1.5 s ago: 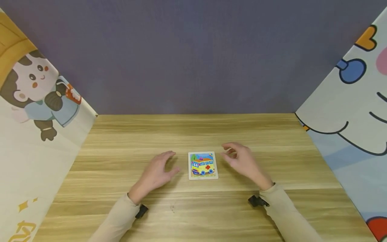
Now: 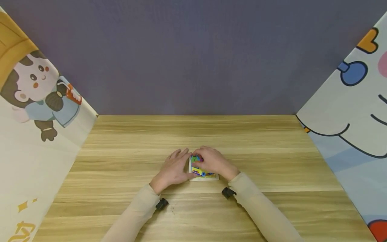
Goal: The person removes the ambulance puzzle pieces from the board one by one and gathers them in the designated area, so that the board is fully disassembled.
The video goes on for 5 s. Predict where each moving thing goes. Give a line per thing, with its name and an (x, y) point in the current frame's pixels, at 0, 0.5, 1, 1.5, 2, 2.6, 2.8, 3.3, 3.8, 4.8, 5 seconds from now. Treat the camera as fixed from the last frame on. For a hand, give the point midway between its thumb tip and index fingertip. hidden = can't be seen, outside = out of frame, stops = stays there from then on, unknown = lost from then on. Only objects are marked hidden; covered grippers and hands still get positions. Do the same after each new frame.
green tree puzzle piece: (195, 159) (196, 159) (196, 158) (199, 157) (201, 157) (200, 155) (203, 154) (210, 152) (219, 150) (240, 144) (242, 143)
right hand: (193, 161) (193, 162) (194, 162) (195, 159) (197, 159) (202, 155) (205, 154) (213, 152) (222, 150) (242, 145) (245, 143)

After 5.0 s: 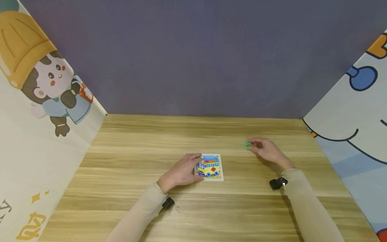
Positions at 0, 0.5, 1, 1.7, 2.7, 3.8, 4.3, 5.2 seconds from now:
right hand: (250, 145) (251, 144) (250, 143) (241, 148) (225, 155) (203, 161) stops

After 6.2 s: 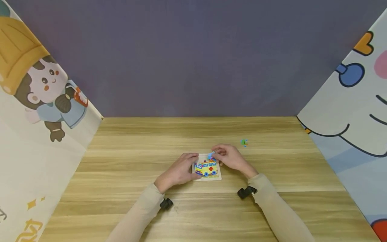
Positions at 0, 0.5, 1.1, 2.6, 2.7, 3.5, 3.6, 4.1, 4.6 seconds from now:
blue puzzle piece with red siren: (211, 156) (219, 154) (231, 150) (255, 142) stops
right hand: (214, 154) (224, 152) (239, 150) (262, 142) (262, 142) (257, 142) (254, 143) (237, 149) (215, 157)

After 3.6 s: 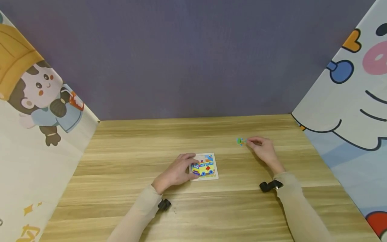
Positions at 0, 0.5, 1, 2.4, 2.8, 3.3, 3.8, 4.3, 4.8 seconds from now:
blue and orange corner puzzle piece: (209, 158) (209, 158) (209, 158) (210, 159) (210, 159) (213, 156) (220, 153) (228, 150) (238, 147)
right hand: (250, 141) (233, 148) (211, 156) (209, 162) (210, 161) (213, 159) (221, 156) (230, 152) (241, 149)

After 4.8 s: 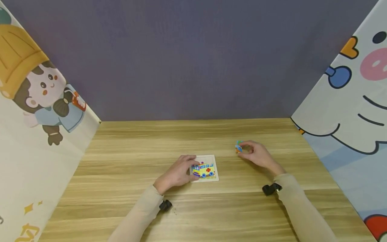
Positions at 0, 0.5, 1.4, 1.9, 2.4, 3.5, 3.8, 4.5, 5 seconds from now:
blue and orange corner puzzle piece: (238, 149) (250, 145) (260, 144) (260, 145) hidden (261, 144) stops
right hand: (241, 151) (253, 147) (263, 145) (262, 145) (259, 147) (206, 167) (200, 170) stops

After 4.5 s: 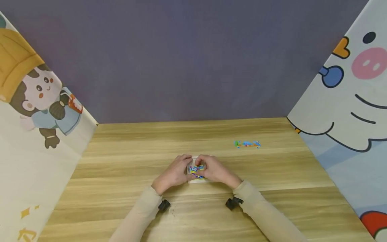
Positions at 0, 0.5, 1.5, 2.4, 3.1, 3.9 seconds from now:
ambulance windshield puzzle piece: (193, 169) (194, 167) (201, 165) (215, 158) (233, 153) (241, 152)
right hand: (197, 172) (196, 171) (201, 169) (217, 161) (237, 155) (244, 152)

